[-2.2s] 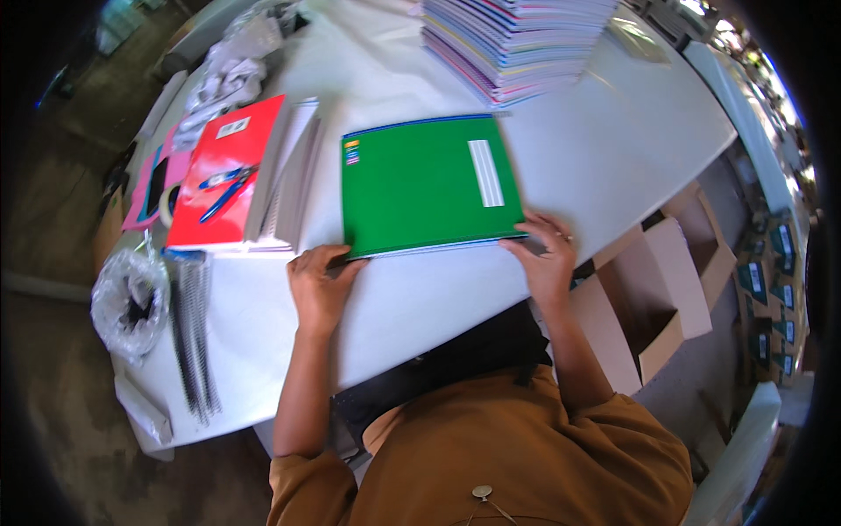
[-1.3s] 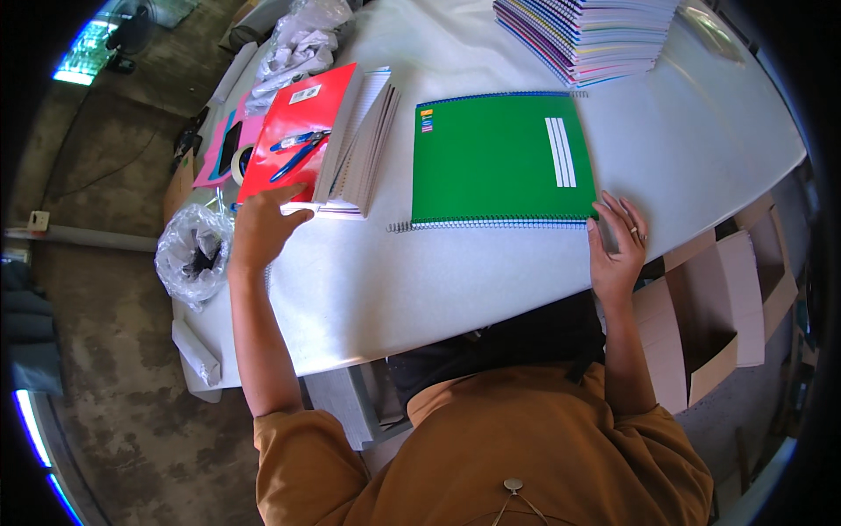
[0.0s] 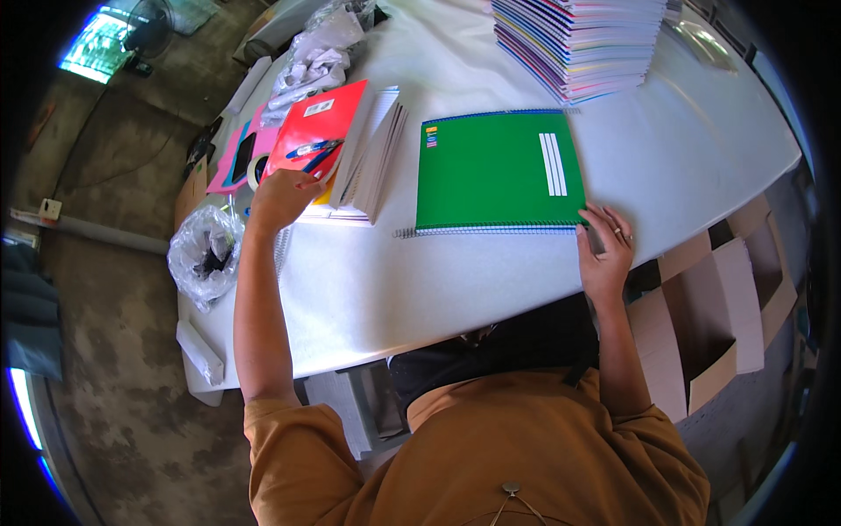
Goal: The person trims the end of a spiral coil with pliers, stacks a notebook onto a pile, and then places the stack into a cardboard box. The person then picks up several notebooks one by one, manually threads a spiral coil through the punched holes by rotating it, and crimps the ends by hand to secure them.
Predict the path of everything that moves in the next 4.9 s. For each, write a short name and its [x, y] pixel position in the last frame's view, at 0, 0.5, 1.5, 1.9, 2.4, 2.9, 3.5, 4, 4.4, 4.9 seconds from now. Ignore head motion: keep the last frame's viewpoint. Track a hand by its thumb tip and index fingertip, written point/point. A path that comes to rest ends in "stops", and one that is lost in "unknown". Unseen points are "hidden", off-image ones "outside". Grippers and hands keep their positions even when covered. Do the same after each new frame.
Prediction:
red notebook: [317, 134] [240, 98] [408, 277] [409, 274] [419, 251] [422, 247] [419, 252] [417, 266] [413, 272] [405, 292]
black spiral coil: hidden hidden hidden hidden [227, 267] [278, 270] [257, 280] [274, 277] [271, 276] [259, 286]
left hand: [324, 186]/[315, 182] [169, 141]/[168, 129] [366, 308]/[358, 298] [315, 289]/[299, 275] [238, 273]/[236, 264] [277, 269]/[284, 273] [285, 272]/[275, 241] [288, 280]/[276, 248] [287, 277]/[273, 261] [392, 331]/[311, 298]
right hand: [583, 228]/[586, 212] [583, 215]/[573, 195] [471, 271]/[468, 237] [483, 255]/[468, 235] [501, 241]/[490, 216] [502, 240]/[495, 216] [503, 245]/[497, 223] [496, 256]/[480, 237] [496, 264]/[475, 247] [491, 301]/[471, 274]

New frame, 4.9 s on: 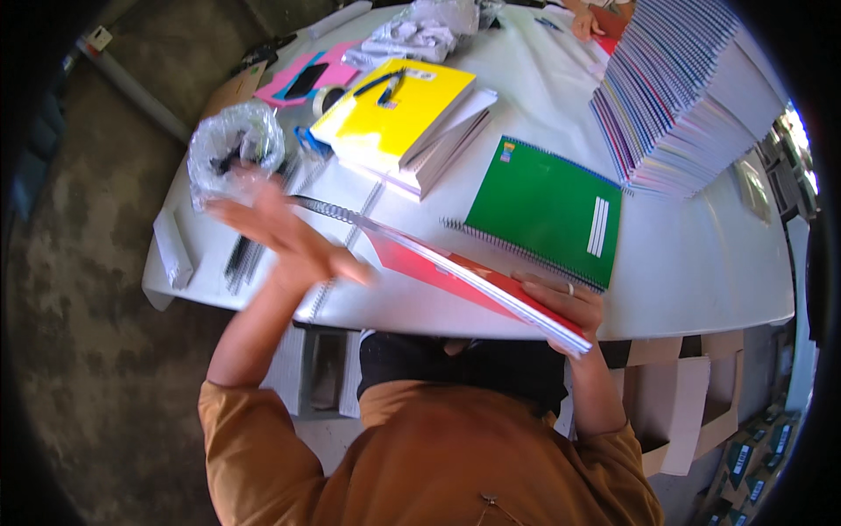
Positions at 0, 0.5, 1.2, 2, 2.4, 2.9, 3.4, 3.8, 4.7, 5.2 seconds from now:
green spiral notebook: [545, 210] [545, 210] [545, 210] [545, 210] [545, 210] [545, 210] [545, 210] [545, 210] [545, 210] [571, 280]
red notebook: [463, 276] [482, 289] [460, 301] [440, 260] [458, 254] [477, 234] [483, 235] [558, 136] [560, 208] [601, 239]
black spiral coil: [305, 204] [320, 210] [354, 227] [386, 234] [440, 236] [461, 219] [452, 207] [680, 167] [572, 160] [624, 197]
left hand: [410, 308]/[366, 241] [420, 319]/[358, 238] [419, 308]/[370, 221] [471, 365]/[468, 286] [473, 351]/[456, 257] [500, 365]/[499, 258] [528, 278]/[539, 261] [439, 151]/[397, 117] [486, 222]/[475, 196] [520, 260]/[528, 212]
right hand: [528, 316]/[524, 286] [523, 327]/[520, 297] [493, 325]/[496, 288] [476, 319]/[478, 284] [468, 311]/[475, 269] [478, 291]/[492, 246] [488, 276]/[491, 253] [635, 233]/[640, 194] [604, 243]/[619, 227] [631, 304]/[647, 295]

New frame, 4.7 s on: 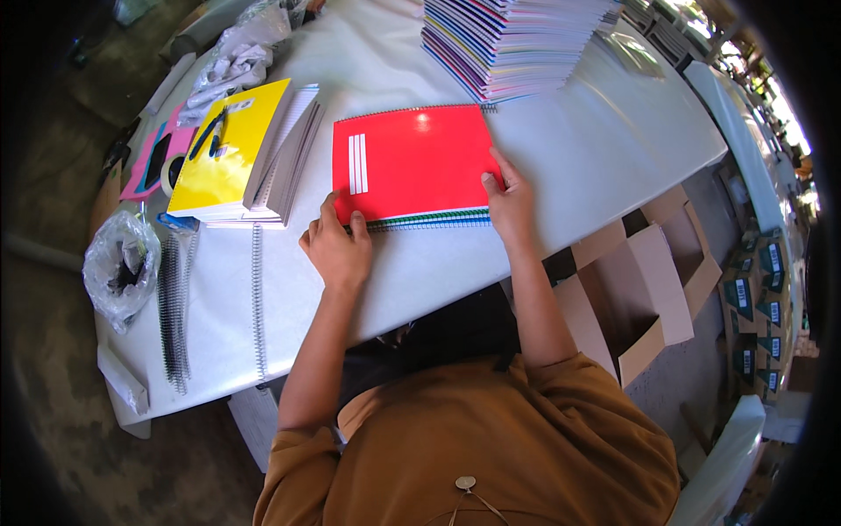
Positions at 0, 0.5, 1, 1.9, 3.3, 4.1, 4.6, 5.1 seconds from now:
green spiral notebook: [427, 218] [460, 229] [458, 222] [459, 222] [459, 222] hidden hidden hidden
red notebook: [415, 163] [473, 171] [466, 168] [460, 161] stops
yellow notebook: [231, 149] [231, 149] [231, 149] [238, 128] [238, 131] [374, 269] [353, 250] [342, 246]
black spiral coil: [413, 109] [483, 118] stops
black spiral coil: [258, 300] [258, 300] [258, 300] [258, 300] [258, 300] [258, 300] [258, 300] [239, 292]
left hand: [353, 214]/[332, 195] [404, 233]/[389, 183] [400, 223]/[383, 179] [236, 175]/[231, 174] [234, 170]/[228, 165] [314, 351]/[267, 312] [301, 296]/[290, 276] [250, 276]/[240, 275]
right hand: [483, 172]/[493, 149] [541, 217]/[554, 200] [514, 234]/[542, 212] [384, 273]/[379, 249] [383, 276]/[378, 252] [450, 232]/[438, 212] [420, 245]/[414, 207] [423, 226]/[415, 202]

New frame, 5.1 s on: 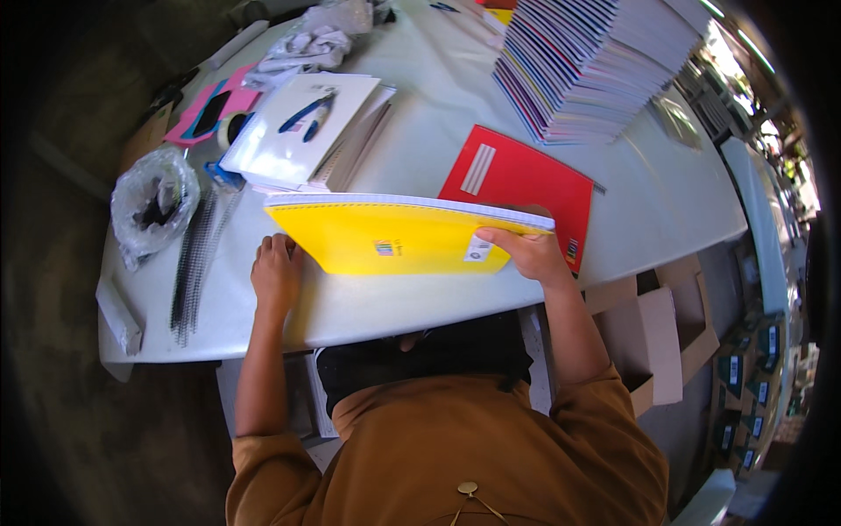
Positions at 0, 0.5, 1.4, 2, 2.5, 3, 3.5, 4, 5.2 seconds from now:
yellow notebook: [405, 237] [421, 227] [417, 240] [416, 239] [414, 245] [414, 251] [394, 279] [400, 286] [393, 289]
black spiral coil: [279, 256] [261, 203] [265, 219] [252, 221] [265, 213] [270, 226] [231, 236] [225, 249] [275, 254]
left hand: [290, 246]/[280, 242] [262, 203]/[270, 220] [280, 218]/[271, 237] [279, 220]/[281, 197] [278, 226]/[272, 197] [285, 240]/[275, 211] [332, 267]/[256, 220] [347, 307]/[292, 261] [384, 316]/[320, 285]
right hand: [481, 238]/[477, 215] [496, 231]/[496, 203] [497, 248]/[489, 215] [497, 246]/[490, 219] [484, 254]/[473, 229] [485, 258]/[470, 237] [457, 293]/[449, 259] [456, 302]/[447, 272] [438, 312]/[431, 279]

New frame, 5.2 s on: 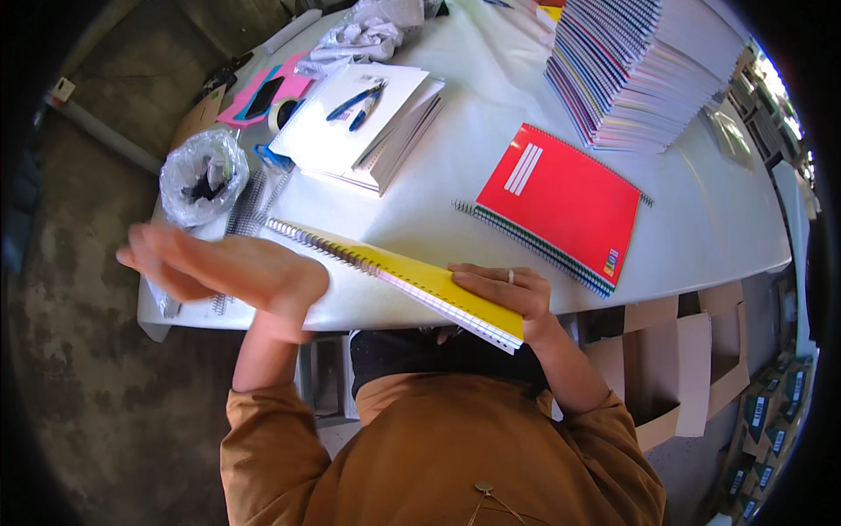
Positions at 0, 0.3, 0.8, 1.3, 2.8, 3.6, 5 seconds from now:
yellow notebook: [420, 283] [413, 285] [439, 259] [383, 241] [593, 168] [563, 196] [563, 196]
white notebook: [350, 118] [350, 118] [350, 118] [350, 118] [350, 118] [350, 118] [333, 93]
black spiral coil: [309, 239] [312, 246] [376, 207] [364, 224] [585, 218] [536, 234] [536, 234]
left hand: [412, 308]/[348, 273] [431, 337]/[386, 251] [445, 242]/[401, 190] [463, 378]/[460, 289] [501, 190]/[512, 170] [431, 167]/[418, 138] [245, 156]/[254, 133]
right hand: [463, 310]/[457, 277] [459, 309]/[452, 275] [475, 274]/[459, 241] [440, 303]/[430, 266] [636, 262]/[637, 237] [601, 281]/[623, 263] [584, 251]/[552, 230]

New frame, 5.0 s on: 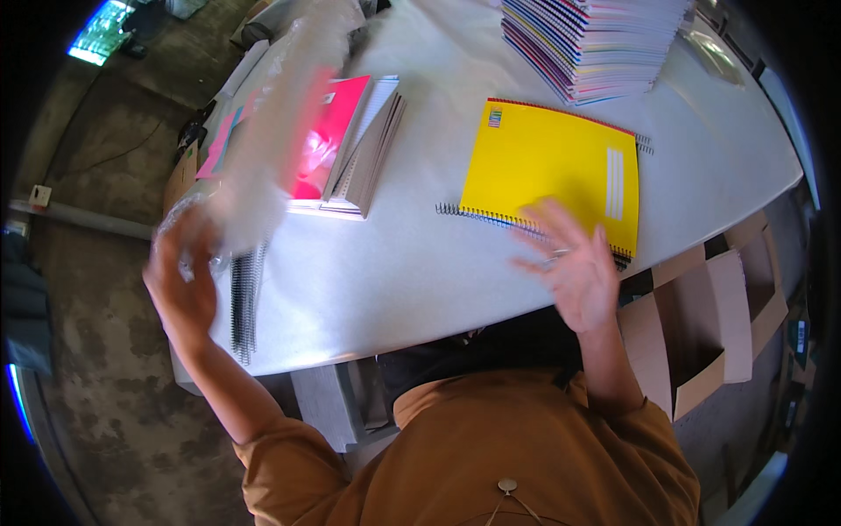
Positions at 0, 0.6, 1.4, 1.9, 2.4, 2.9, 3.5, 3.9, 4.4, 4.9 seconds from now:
white notebook: [269, 138] [346, 313] [359, 280] [367, 271] [370, 266] [367, 286] [375, 296] [383, 284] stops
black spiral coil: hidden hidden hidden [247, 278] [244, 290] [246, 347] [240, 369] [238, 303] [227, 303] [210, 319]
left hand: [206, 231]/[204, 208] [304, 340]/[265, 309] [271, 272]/[258, 269] [254, 268]/[246, 267] [238, 284]/[261, 289] [236, 275]/[247, 322] [241, 299]/[247, 324] [264, 299]/[256, 269] [250, 299]/[250, 279] [250, 312]/[249, 291]
right hand: [589, 231]/[549, 213] [431, 308]/[418, 276] [437, 241]/[433, 220] [455, 233]/[447, 212] [460, 227]/[452, 205] [476, 254]/[452, 247] [482, 260]/[458, 251] [479, 249]/[469, 227] [479, 266]/[470, 241] [480, 265]/[470, 245]

